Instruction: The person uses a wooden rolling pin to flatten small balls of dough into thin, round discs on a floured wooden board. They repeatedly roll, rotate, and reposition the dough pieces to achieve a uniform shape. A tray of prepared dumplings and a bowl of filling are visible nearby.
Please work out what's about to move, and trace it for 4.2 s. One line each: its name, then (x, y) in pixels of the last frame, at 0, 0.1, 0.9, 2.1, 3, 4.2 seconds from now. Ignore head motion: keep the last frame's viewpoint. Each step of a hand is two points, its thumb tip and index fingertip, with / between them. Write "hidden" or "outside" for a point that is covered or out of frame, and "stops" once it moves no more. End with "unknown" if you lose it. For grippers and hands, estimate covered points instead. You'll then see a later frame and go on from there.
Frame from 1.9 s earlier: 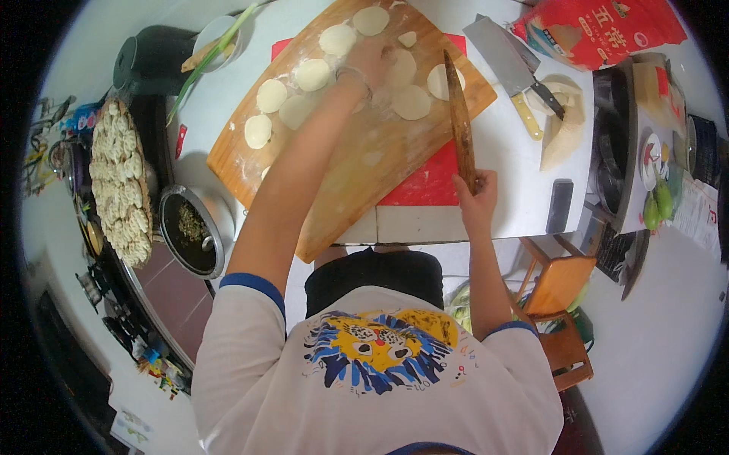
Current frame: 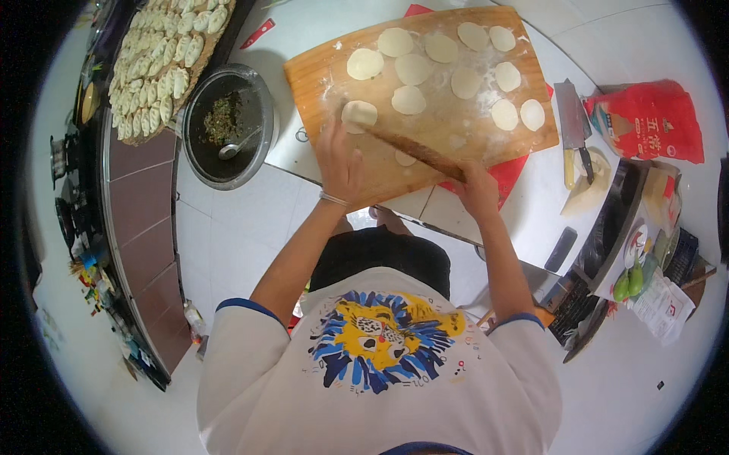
wooden rolling pin: (412, 149) (408, 152) (400, 168) (389, 158) (391, 176) (415, 162)
small flattened dough piece: (406, 157) (406, 157) (405, 153) (395, 166) stops
left hand: (370, 149)/(353, 118) (365, 154)/(349, 123) (377, 183)/(367, 149) (361, 156)/(347, 126) (360, 198)/(346, 166) (370, 191)/(360, 177)
right hand: (456, 180)/(465, 165) (447, 179)/(453, 163) (426, 171)/(434, 141) (416, 160)/(427, 133) (421, 170)/(424, 139) (445, 191)/(455, 174)

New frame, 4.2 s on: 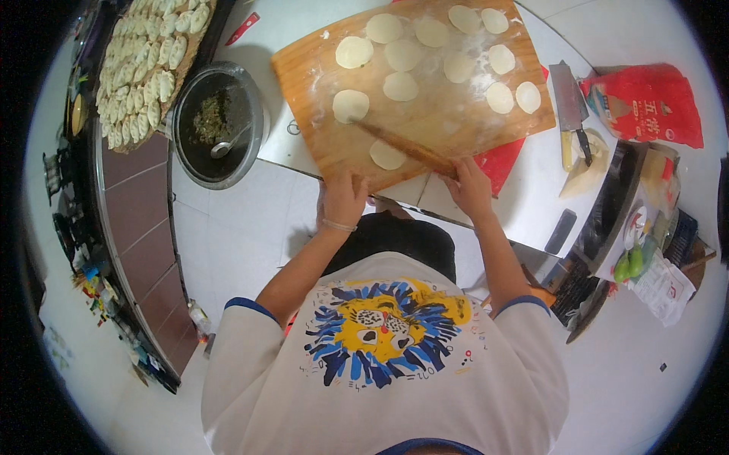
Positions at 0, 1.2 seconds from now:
small flattened dough piece: (387, 154) (419, 147)
left hand: (365, 181)/(354, 168) (415, 145)/(428, 132)
right hand: (441, 177)/(451, 159) (433, 193)/(432, 183)

